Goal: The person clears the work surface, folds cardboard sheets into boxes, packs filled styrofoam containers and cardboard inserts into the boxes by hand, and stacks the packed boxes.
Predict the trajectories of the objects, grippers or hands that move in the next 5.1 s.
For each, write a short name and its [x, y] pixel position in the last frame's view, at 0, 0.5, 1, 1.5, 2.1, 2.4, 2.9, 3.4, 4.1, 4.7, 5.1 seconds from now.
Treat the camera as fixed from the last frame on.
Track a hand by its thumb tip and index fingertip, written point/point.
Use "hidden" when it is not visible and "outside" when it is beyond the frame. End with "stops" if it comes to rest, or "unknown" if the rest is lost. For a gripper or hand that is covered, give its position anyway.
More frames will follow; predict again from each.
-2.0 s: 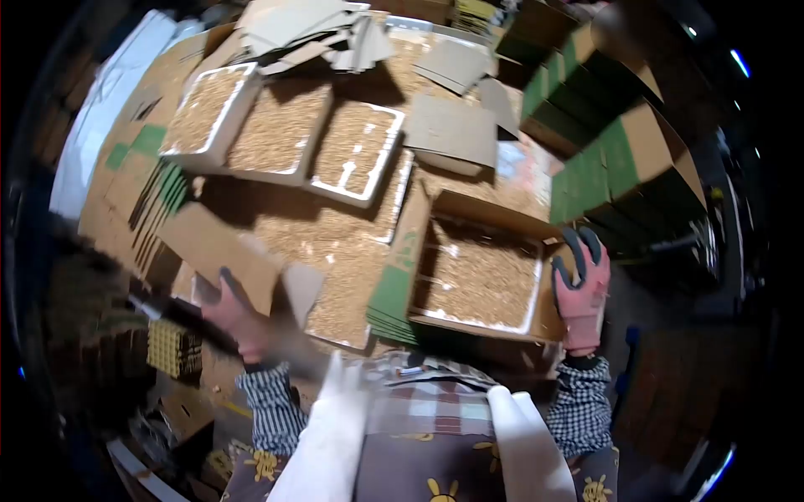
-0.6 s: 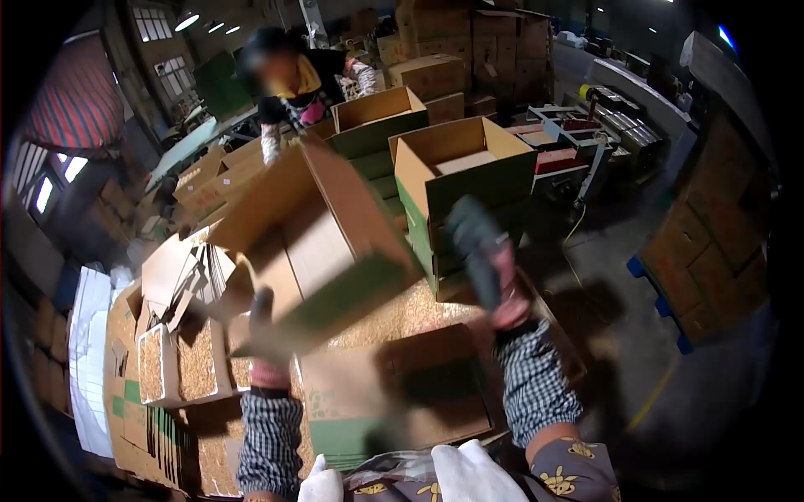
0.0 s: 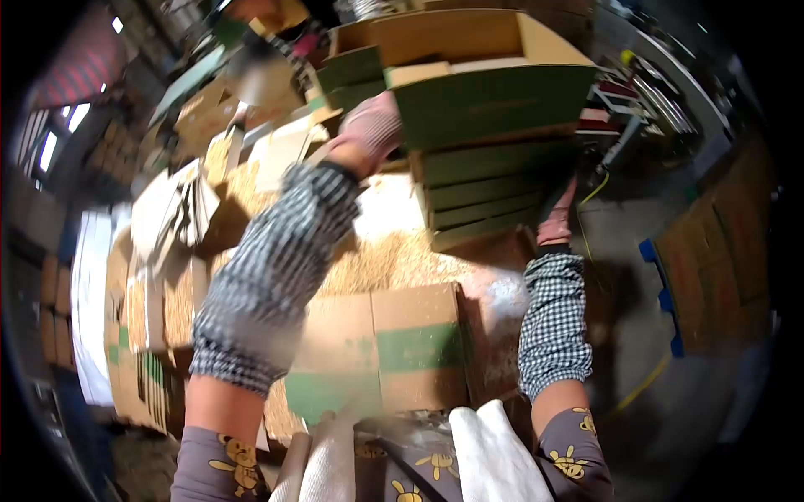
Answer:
green and brown cardboard box: [374, 351] [374, 351] [374, 351] [383, 359] [330, 369] [344, 360] [335, 368] [318, 373] [337, 370] [354, 362] [351, 359]
left hand: [402, 125]/[402, 118] [398, 104]/[403, 90] [431, 136]/[429, 113] [326, 349]/[312, 308] [309, 389]/[321, 371] [286, 398]/[299, 374] [291, 367]/[290, 343] [373, 437]/[375, 427] [293, 424]/[279, 436] [287, 419]/[278, 431] [263, 435]/[255, 436]
right hand: [568, 173]/[551, 157] [571, 155]/[565, 151] [565, 151]/[563, 147] [489, 315]/[494, 294] [377, 316]/[407, 266] [336, 330]/[331, 291] [373, 417]/[355, 363] [403, 357]/[414, 323] [401, 352]/[378, 324] [425, 346]/[402, 320] [428, 340]/[402, 313]

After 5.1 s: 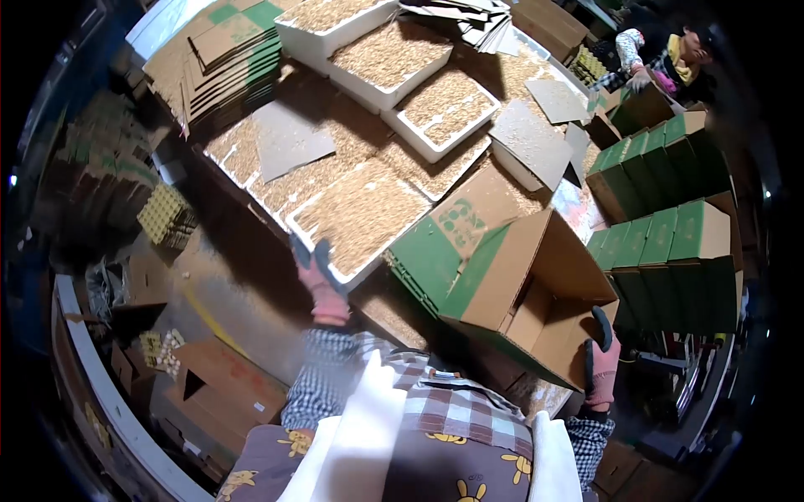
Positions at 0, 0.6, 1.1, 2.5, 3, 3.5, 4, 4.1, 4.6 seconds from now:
green and brown cardboard box: [534, 295] [509, 278] [485, 261] [503, 269] [556, 248] [741, 213] [747, 221] [733, 260] [735, 251]
filled styrofoam container: [359, 220] [543, 256] [497, 247] hidden hidden hidden hidden hidden hidden
cardboard insert sheet: [291, 138] [291, 138] [291, 138] [533, 286] [562, 258] hidden hidden hidden hidden
left hand: [321, 244]/[298, 232] [463, 216]/[491, 185] [454, 191]/[468, 159] [494, 272]/[529, 256] [501, 192]/[509, 183] [713, 172]/[715, 169] [737, 204]/[734, 198] [733, 219]/[728, 214] [541, 281]/[546, 249]
right hand: [594, 345]/[597, 311] [546, 302]/[578, 277] [560, 315]/[588, 272] [570, 307]/[580, 286] [593, 293]/[596, 271] [720, 339]/[721, 327] [703, 328]/[706, 320] [701, 335]/[705, 328] [587, 350]/[598, 345]

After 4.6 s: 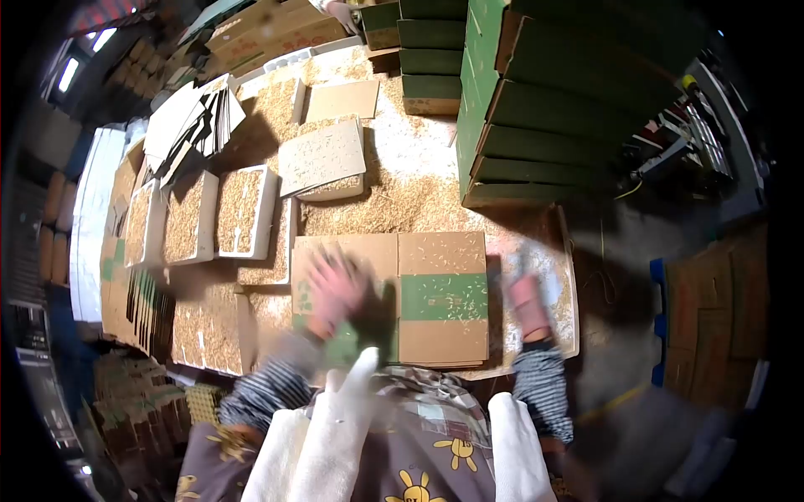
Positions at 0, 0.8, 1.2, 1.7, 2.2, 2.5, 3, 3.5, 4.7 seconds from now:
green and brown cardboard box: [392, 299] [355, 318] [346, 305] [371, 288] [366, 308] [370, 288] [365, 289] [368, 287] [388, 278]
filled styrofoam container: [329, 188] [329, 188] [329, 188] [329, 188] [329, 188] [329, 188] [341, 152] [366, 125] [389, 281]
cardboard insert sheet: [322, 157] [322, 157] [322, 157] [322, 157] [322, 157] [322, 157] [315, 189] hidden [276, 166]
left hand: [382, 277]/[362, 248] [314, 326]/[328, 310] [267, 325]/[275, 298] [291, 295]/[292, 274] [361, 381]/[387, 363] [282, 322]/[265, 293] [276, 309]/[265, 291] [281, 266]/[279, 248] [266, 193]/[269, 175]
right hand: [528, 266]/[543, 245] [372, 272]/[402, 218] [394, 262]/[386, 228] [370, 377]/[373, 305] [393, 269]/[398, 241] [354, 135]/[363, 118] [341, 141]/[359, 143] [444, 113]/[429, 111] [423, 268]/[436, 259]

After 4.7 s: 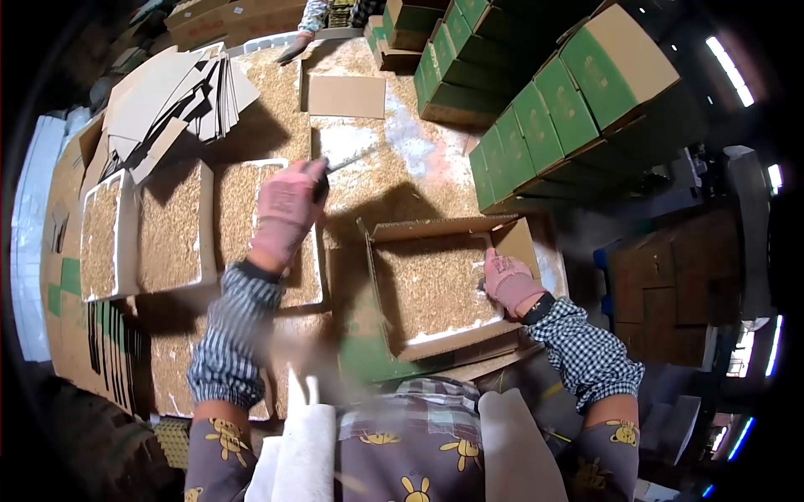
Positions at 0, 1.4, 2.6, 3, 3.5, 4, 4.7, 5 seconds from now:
green and brown cardboard box: [450, 286] [507, 42] hidden hidden hidden hidden hidden hidden
green and brown cardboard box: hidden [525, 337] [508, 353] [488, 375] [463, 353] [432, 323] [423, 313] [416, 303]
left hand: [326, 196]/[334, 174] [476, 80]/[467, 65] [463, 371]/[486, 333] [463, 343]/[467, 307] [432, 353]/[454, 325] [363, 331]/[337, 297] [202, 308]/[187, 293] [81, 261]/[83, 276]
right hand: [491, 274]/[496, 265] [675, 180]/[669, 158] [577, 265]/[583, 240] [566, 278]/[588, 229] [504, 282]/[546, 234] [467, 377]/[480, 307] [488, 321]/[491, 276] [489, 312]/[481, 269]

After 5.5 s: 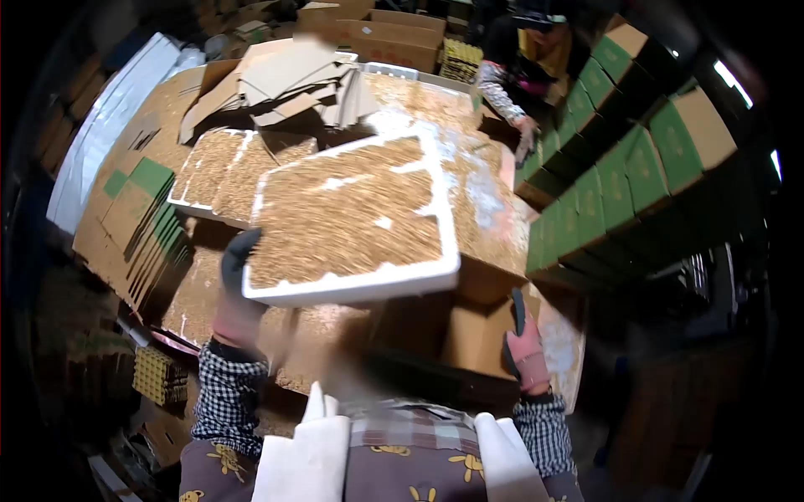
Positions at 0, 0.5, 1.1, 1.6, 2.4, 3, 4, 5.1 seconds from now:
green and brown cardboard box: [452, 333] [444, 354] [458, 325] [452, 325] [445, 317] [527, 241] hidden hidden
green and brown cardboard box: hidden hidden hidden hidden hidden [424, 331] [424, 331] [471, 331]
filled styrofoam container: [352, 216] [455, 272] [448, 327] [448, 327] hidden hidden hidden hidden
cardboard insert sheet: hidden hidden hidden [364, 113] [461, 328] [519, 255] hidden hidden
cardboard insert sheet: hidden hidden hidden [404, 158] [457, 233] stops
left hand: [263, 256]/[263, 235] [400, 289]/[409, 257] [401, 244]/[406, 237] [332, 155]/[337, 135] [406, 347]/[420, 330] [440, 225]/[450, 204] [468, 301]/[462, 274] [418, 379]/[449, 328]
right hand: [510, 333]/[519, 294] [517, 327]/[523, 291] [510, 329]/[513, 307] [509, 328]/[517, 315] [509, 318]/[515, 307] [597, 274]/[589, 245] [586, 325]/[601, 312] [530, 305]/[556, 282]

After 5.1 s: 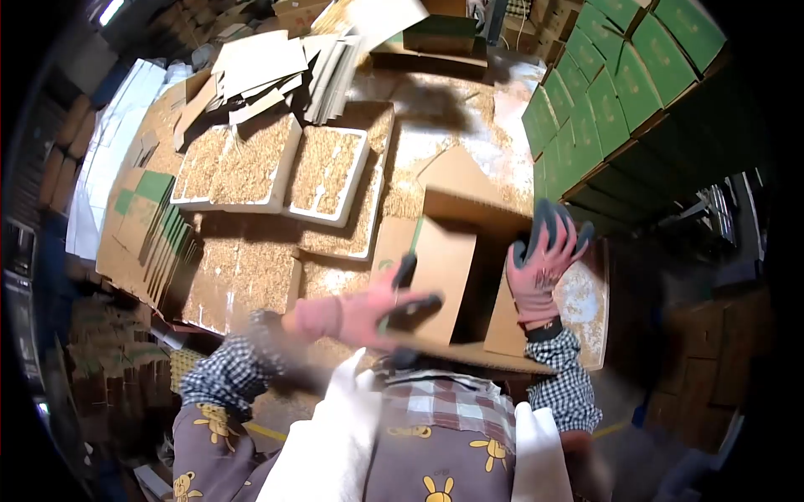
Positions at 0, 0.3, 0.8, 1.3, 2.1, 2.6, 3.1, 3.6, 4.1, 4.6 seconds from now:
green and brown cardboard box: [477, 282] [469, 283] [464, 286] [452, 282] [456, 287] [440, 336] [442, 331] [491, 291] [497, 283] [497, 283]
filled styrofoam container: [255, 161] [255, 161] [255, 161] [255, 161] [339, 158] [506, 253] [498, 269] [508, 318] [508, 318] hidden
cardboard insert sheets: hidden hidden hidden hidden hidden hidden hidden [266, 89] [432, 253] [506, 303]
left hand: [401, 330]/[429, 272] [399, 263]/[399, 246] [482, 372]/[505, 368] [392, 293]/[395, 251] [393, 261]/[391, 239] [401, 240]/[404, 223] [400, 260]/[399, 235] [257, 120]/[253, 106] [382, 208]/[412, 150] [489, 245]/[497, 209]
right hand: [523, 241]/[546, 211] [479, 350]/[509, 282] [525, 281]/[547, 252] [302, 118]/[312, 120] [394, 147]/[388, 147] [549, 309]/[561, 275] [518, 280]/[519, 261] [512, 315]/[528, 303] [471, 268]/[450, 229] [555, 262]/[521, 239]

